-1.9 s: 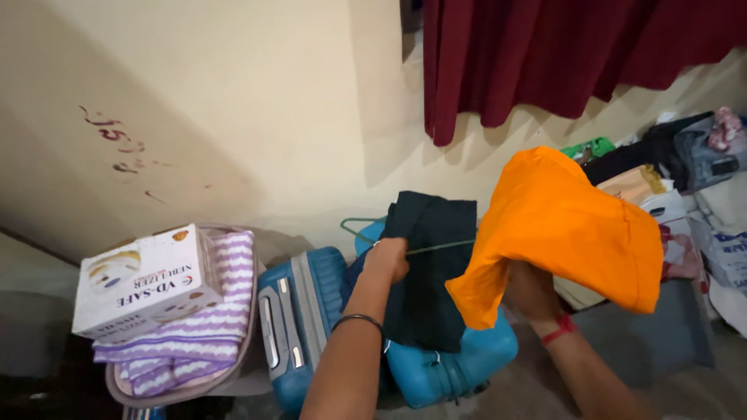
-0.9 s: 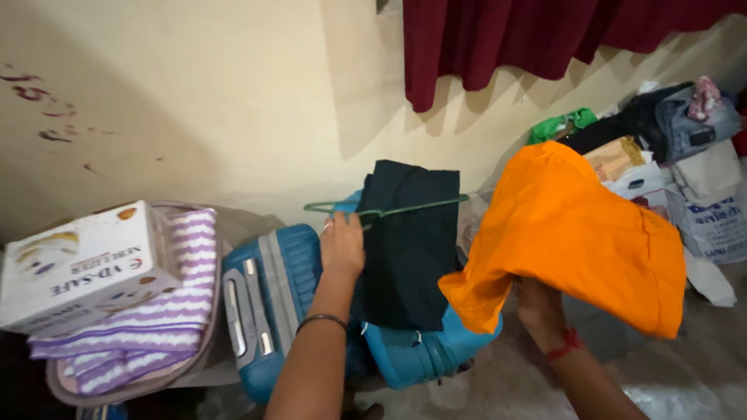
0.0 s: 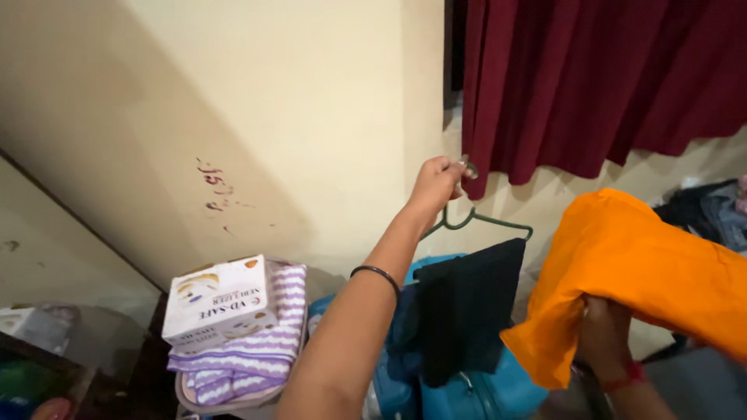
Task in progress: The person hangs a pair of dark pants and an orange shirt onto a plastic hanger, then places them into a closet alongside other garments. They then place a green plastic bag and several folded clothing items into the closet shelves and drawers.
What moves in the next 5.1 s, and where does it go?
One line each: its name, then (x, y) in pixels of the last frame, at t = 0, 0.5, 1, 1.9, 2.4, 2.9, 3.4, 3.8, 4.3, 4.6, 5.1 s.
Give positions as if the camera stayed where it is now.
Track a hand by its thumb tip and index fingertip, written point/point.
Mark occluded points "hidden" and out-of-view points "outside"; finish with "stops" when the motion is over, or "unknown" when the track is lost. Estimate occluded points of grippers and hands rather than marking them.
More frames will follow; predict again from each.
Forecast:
green plastic hanger: (456, 226) (490, 162) (610, 117) outside (733, 118) (655, 101) (608, 125) (604, 120) (599, 128) (609, 124) (602, 123)
dark folded pants: (469, 309) (499, 270) (557, 337) (637, 383) (625, 363) (611, 343) (562, 345) (593, 340) (629, 334) (649, 331) (680, 307)
orange garment: (624, 268) (643, 238) (646, 218) (649, 253) (711, 280) (681, 255) (662, 280) (638, 256) (613, 269) (571, 252) (562, 261)
left hand: (462, 163)/(469, 175) (503, 49)/(502, 82) outside/(613, 4) outside outside outside (597, 12)/(594, 36) (493, 159)/(435, 171) (493, 193)/(472, 205) (460, 162)/(435, 179) (447, 211)/(431, 210)
right hand: (580, 283)/(576, 273) (577, 253)/(578, 238) (577, 221)/(586, 197) (544, 178)/(547, 182) (608, 171)/(607, 165) outside (636, 87)/(626, 116) (630, 82)/(626, 118) (623, 95)/(622, 125) (633, 90)/(642, 125) (634, 84)/(633, 119)

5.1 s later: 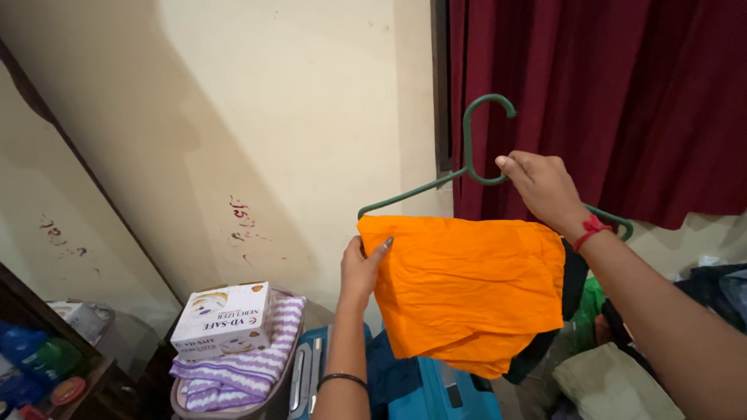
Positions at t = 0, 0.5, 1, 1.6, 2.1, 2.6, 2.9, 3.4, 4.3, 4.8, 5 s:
green plastic hanger: (487, 182) (463, 201) (445, 208) (367, 220) (317, 254) (303, 287) (299, 295) (291, 291) (369, 239) (400, 235) (408, 233)
dark folded pants: (549, 333) (559, 343) (518, 358) (434, 234) (360, 255) (345, 283) (338, 290) (329, 286) hidden hidden hidden
orange garment: (467, 289) (472, 310) (450, 319) (390, 309) (338, 321) (328, 348) (324, 352) (312, 354) (368, 368) (372, 368) (381, 377)
navy garment with badge: (392, 373) (392, 373) (392, 373) (392, 373) (392, 373) (392, 373) (386, 352) (377, 351) (370, 269) (431, 306) (442, 304)
left hand: (387, 243)/(378, 243) (424, 220)/(389, 188) (428, 207)/(415, 227) (352, 225)/(348, 246) (306, 262)/(303, 278) (292, 296)/(292, 311) (288, 306)/(287, 322) (280, 303)/(279, 321) (354, 246)/(347, 270) (377, 238)/(372, 259) (382, 237)/(376, 258)
right hand: (500, 156)/(512, 181) (474, 180)/(482, 193) (460, 188)/(472, 187) (436, 248)/(448, 230) (408, 322)/(416, 314) (394, 357)/(412, 356) (399, 372)/(422, 366) (407, 325)/(405, 325) (364, 331)/(375, 314) (411, 249)/(395, 242) (429, 249)/(420, 237)

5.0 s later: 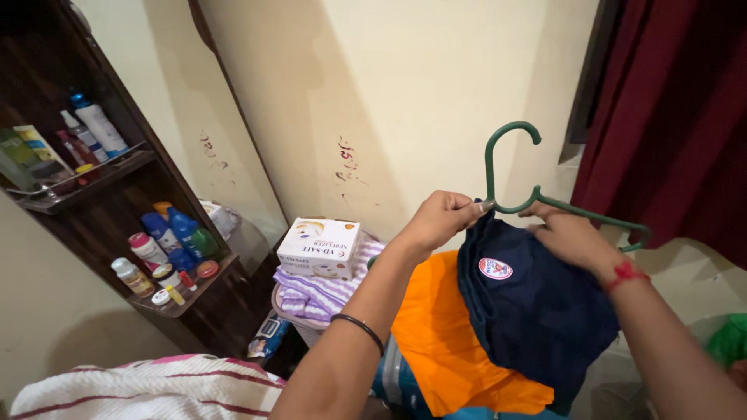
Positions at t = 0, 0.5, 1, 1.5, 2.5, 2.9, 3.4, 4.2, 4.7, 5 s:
green plastic hanger: (512, 210) (513, 201) (502, 231) (526, 230) (554, 232) (564, 231) (563, 223) (647, 189) outside outside
dark folded pants: hidden hidden hidden (584, 380) (598, 405) (600, 407) (603, 411) outside outside outside
orange garment: (449, 344) (464, 330) (467, 365) (481, 341) (516, 360) (514, 382) (508, 364) (555, 347) (691, 354) outside
navy garment with badge: (537, 297) (546, 277) (534, 302) (562, 287) (609, 301) (612, 314) (615, 310) (714, 310) outside outside
left hand: (482, 208)/(470, 229) (490, 200)/(473, 225) (478, 231)/(467, 253) (496, 231)/(489, 252) (528, 231)/(516, 251) (539, 229)/(524, 248) (535, 220)/(523, 240) (610, 182)/(596, 208) (727, 185)/(690, 217) outside
right hand: (532, 231)/(525, 216) (588, 254)/(614, 246) (572, 269)/(576, 257) (601, 230)/(624, 224) (531, 285)/(536, 256) (501, 286)/(490, 259) (507, 305)/(525, 251) outside outside outside

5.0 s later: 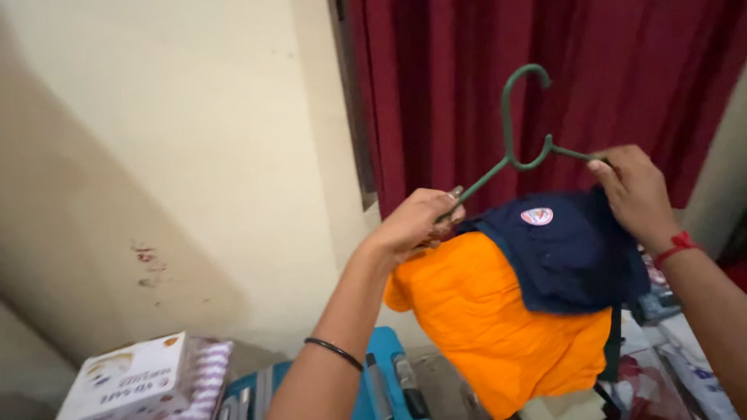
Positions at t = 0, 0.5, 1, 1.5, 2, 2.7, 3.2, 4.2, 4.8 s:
green plastic hanger: (525, 167) (669, 147) outside outside outside outside outside outside outside
dark folded pants: (612, 344) hidden hidden hidden hidden hidden hidden hidden outside
orange garment: (496, 327) (615, 293) outside outside outside outside outside outside outside
navy garment with badge: (560, 251) (685, 221) outside outside outside outside outside outside outside
left hand: (455, 196)/(456, 223) (603, 181)/(604, 205) outside outside outside outside outside outside outside
right hand: (594, 166)/(597, 161) (699, 142)/(704, 123) outside outside outside outside outside outside outside

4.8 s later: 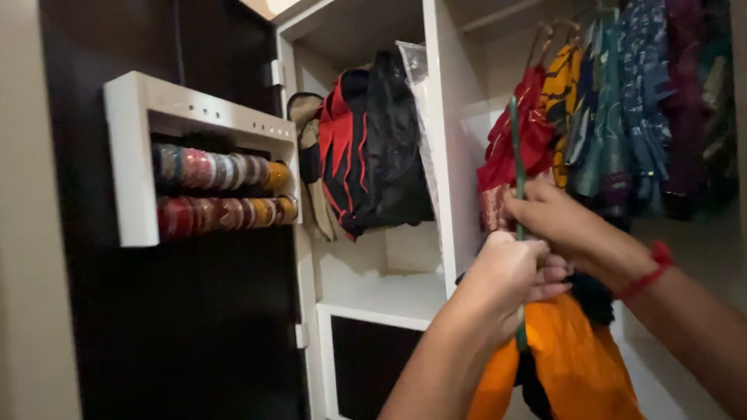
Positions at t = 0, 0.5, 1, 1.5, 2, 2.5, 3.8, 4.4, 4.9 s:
green plastic hanger: (521, 222) (484, 168) (465, 110) (474, 50) (510, 2) (502, 46) (483, 48) (494, 41) (490, 57)
dark folded pants: (532, 385) (500, 318) (498, 261) (497, 222) (501, 186) (495, 190) (487, 167) (486, 155) (488, 164)
orange garment: (566, 362) (522, 272) (442, 225) (517, 176) (532, 137) (522, 158) (506, 130) (505, 123) (507, 130)
navy garment with badge: (589, 297) (455, 199) (435, 173) (436, 124) (450, 70) (460, 103) hidden hidden hidden
left hand: (547, 247)/(554, 247) (486, 191)/(483, 189) (479, 134)/(471, 139) (498, 74)/(467, 64) (549, 51)/(535, 29) (525, 83)/(517, 72) (483, 65)/(480, 65) (493, 59)/(488, 58) (491, 75)/(487, 71)
right hand: (505, 199)/(509, 213) (474, 141)/(470, 150) (474, 96)/(471, 109) (494, 65)/(487, 74) outside/(503, 2) (498, 32)/(492, 44) (481, 36)/(481, 43) (494, 28)/(492, 36) (490, 41)/(489, 50)

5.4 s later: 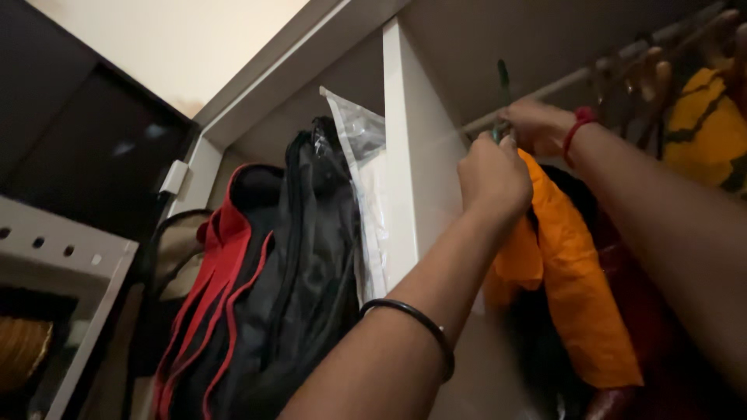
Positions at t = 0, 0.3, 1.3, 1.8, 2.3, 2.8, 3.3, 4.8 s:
green plastic hanger: (501, 126) (502, 115) (515, 123) (528, 128) (529, 143) (543, 130) (521, 105) (577, 154)
dark folded pants: (543, 338) (538, 321) (549, 348) (601, 408) (586, 404) (617, 401) (603, 406) hidden
orange garment: (560, 262) (556, 246) (571, 253) (565, 233) (537, 251) (565, 227) (560, 242) (548, 230)
navy garment with badge: hidden hidden hidden (504, 228) (595, 219) (525, 228) (513, 233) (605, 198)
left hand: (508, 136)/(498, 145) (507, 121)/(497, 134) (551, 142)/(501, 149) (601, 245)/(520, 232) (527, 303)/(512, 290) (587, 309)/(549, 256) (572, 315)/(537, 261) (568, 364)/(550, 344)
right hand: (501, 120)/(498, 133) (499, 119)/(496, 128) (521, 119)/(512, 137) (586, 185)/(548, 204) (620, 247)/(623, 270) (602, 205)/(584, 228) (525, 150)/(537, 105) (552, 307)/(569, 290)

